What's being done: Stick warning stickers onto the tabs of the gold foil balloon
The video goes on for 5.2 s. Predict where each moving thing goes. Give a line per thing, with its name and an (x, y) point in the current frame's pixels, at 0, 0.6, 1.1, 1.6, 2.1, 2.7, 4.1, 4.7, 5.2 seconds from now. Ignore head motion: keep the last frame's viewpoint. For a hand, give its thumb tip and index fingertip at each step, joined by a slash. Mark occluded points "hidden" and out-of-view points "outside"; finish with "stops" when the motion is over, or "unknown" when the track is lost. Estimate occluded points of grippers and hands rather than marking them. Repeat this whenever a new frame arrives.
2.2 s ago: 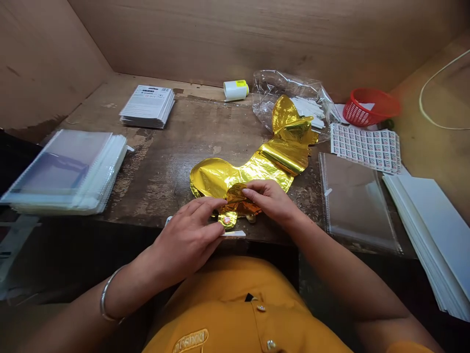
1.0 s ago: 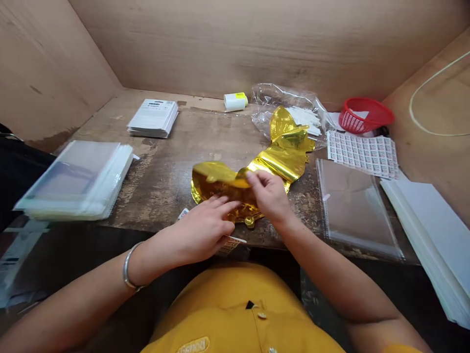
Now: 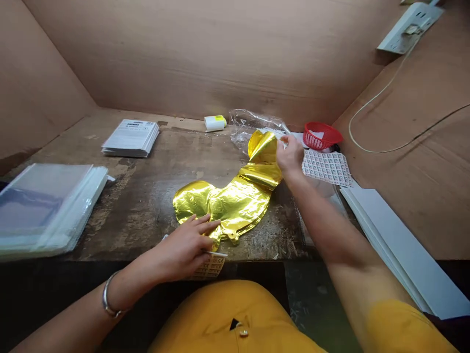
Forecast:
gold foil balloon: (246, 196) (238, 199) (238, 199) (238, 199) (238, 199) (238, 199) (234, 196) stops
warning sticker sheet: (210, 266) (216, 259) (215, 272) (207, 279) (203, 284) (197, 287) (211, 266) stops
left hand: (209, 253)/(208, 258) (204, 254)/(202, 253) (208, 264)/(209, 266) (210, 265)/(209, 273) (213, 267)/(213, 274) (214, 265)/(208, 274) (201, 265)/(203, 269) stops
right hand: (279, 145)/(276, 145) (225, 255)/(228, 257) (224, 269)/(230, 273) (227, 265)/(226, 262) (220, 261)/(218, 260) (224, 266)/(218, 268) (215, 224)/(216, 229) stops

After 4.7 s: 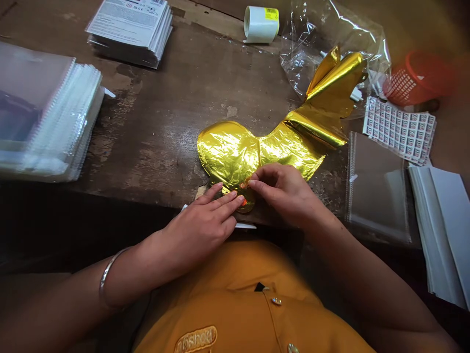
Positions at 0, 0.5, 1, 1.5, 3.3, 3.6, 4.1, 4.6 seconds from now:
gold foil balloon: (275, 149) (276, 149) (278, 147) (283, 150) (286, 158) (284, 158) (285, 154) (284, 154)
warning sticker sheet: (241, 227) (241, 226) (240, 225) (240, 225) (254, 223) (256, 224) (268, 223) (256, 224)
left hand: (230, 223)/(230, 225) (230, 224)/(231, 225) (233, 223)/(233, 225) (223, 222)/(225, 226) (244, 212)/(242, 220) (247, 213)/(244, 217) (254, 215)/(252, 218) (246, 224)/(240, 220)
right hand: (250, 181)/(251, 187) (248, 183)/(249, 188) (254, 175)/(259, 169) (254, 202)/(241, 196) (376, 80)/(369, 80) (306, 144)/(307, 130) (307, 148)/(299, 136) (275, 218)/(275, 221)

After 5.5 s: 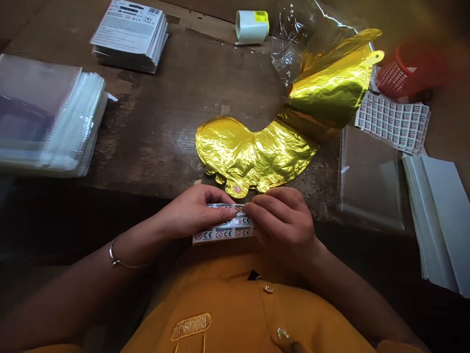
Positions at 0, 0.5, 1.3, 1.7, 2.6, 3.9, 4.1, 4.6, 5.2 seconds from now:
warning sticker sheet: (229, 225) (240, 224) (239, 212) (239, 212) (239, 211) (244, 217) stops
left hand: (242, 214)/(235, 216) (226, 210)/(226, 214) (223, 205)/(224, 210) (222, 204)/(224, 210) (223, 205)/(223, 211) (234, 205)/(232, 205) (234, 204)/(231, 207) (235, 203)/(231, 208) (238, 202)/(235, 205)
right hand: (250, 210)/(247, 211) (277, 174)/(277, 177) (243, 172)/(245, 177) (243, 174)/(244, 179) (246, 197)/(233, 189) (286, 131)/(282, 128) (251, 178)/(247, 163) (358, 82)/(353, 87) (261, 185)/(266, 168)

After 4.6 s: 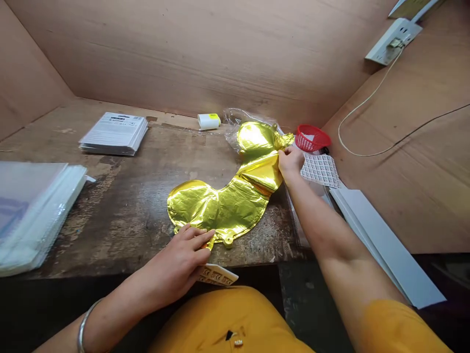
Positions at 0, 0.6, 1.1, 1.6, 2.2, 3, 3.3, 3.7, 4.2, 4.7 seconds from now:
gold foil balloon: (242, 201) (239, 199) (236, 200) (236, 200) (236, 200) (236, 200) (236, 200) (236, 200) (235, 197) (231, 197)
warning sticker sheet: (216, 276) (218, 276) (209, 276) (209, 274) (202, 280) (201, 279) (200, 278) (201, 276) (209, 272) (209, 271)
left hand: (206, 261)/(203, 267) (209, 259)/(207, 262) (208, 269)/(203, 267) (209, 266)/(204, 264) (204, 261)/(207, 270) (201, 260)/(205, 272) (202, 257)/(207, 270) (203, 266)/(207, 273) (198, 268)/(202, 271) (196, 267)/(203, 267)
right hand: (279, 151)/(278, 153) (230, 236)/(232, 218) (226, 261)/(227, 262) (217, 262)/(213, 252) (216, 265)/(206, 266) (214, 265)/(205, 261) (214, 272)/(205, 270) (212, 265)/(209, 271) (215, 223)/(215, 227) (209, 224)/(211, 229)

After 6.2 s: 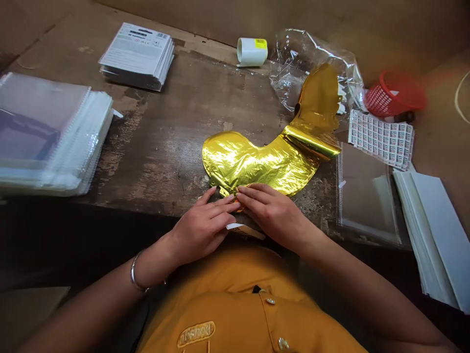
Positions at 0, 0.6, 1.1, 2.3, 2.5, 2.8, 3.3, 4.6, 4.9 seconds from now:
gold foil balloon: (278, 160) (283, 159) (287, 157) (281, 165) stops
warning sticker sheet: (245, 230) (257, 233) (256, 230) (254, 226) (251, 231) (244, 231) (243, 230) (243, 227) (243, 226)
left hand: (226, 225)/(236, 225) (238, 222)/(245, 221) (245, 219)/(244, 219) (245, 216)/(240, 217) (249, 219)/(240, 225) (247, 219)/(240, 223) (247, 219)/(238, 228) (245, 218)/(241, 226) (245, 218)/(242, 223)
right hand: (247, 207)/(234, 199) (253, 175)/(258, 190) (260, 193)/(251, 184) (265, 214)/(266, 217) (257, 213)/(255, 201) (248, 213)/(242, 212) (248, 216)/(245, 218) (248, 213)/(243, 212) (247, 220)/(241, 217)

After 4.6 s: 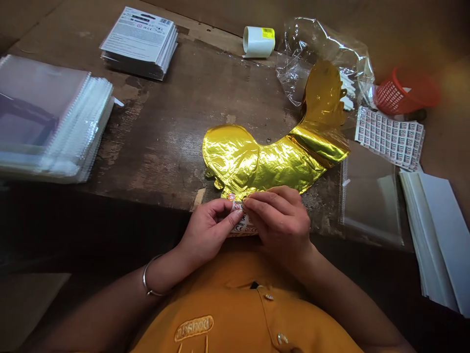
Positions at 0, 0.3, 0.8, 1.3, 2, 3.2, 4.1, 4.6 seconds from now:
warning sticker sheet: (243, 221) (243, 219) (261, 226) (238, 223) (237, 224) (242, 222) (247, 223) (247, 223)
left hand: (246, 212)/(241, 219) (245, 212)/(242, 216) (239, 224)/(241, 225) (225, 216)/(229, 216) (225, 215)/(230, 215) (217, 213)/(224, 213) (234, 211)/(230, 214) (230, 210)/(232, 214)
right hand: (248, 207)/(243, 205) (248, 214)/(241, 211) (280, 180)/(280, 181) (245, 180)/(246, 186) (241, 182)/(242, 187) (246, 188)/(244, 191) (249, 191)/(237, 186) (359, 95)/(354, 103)

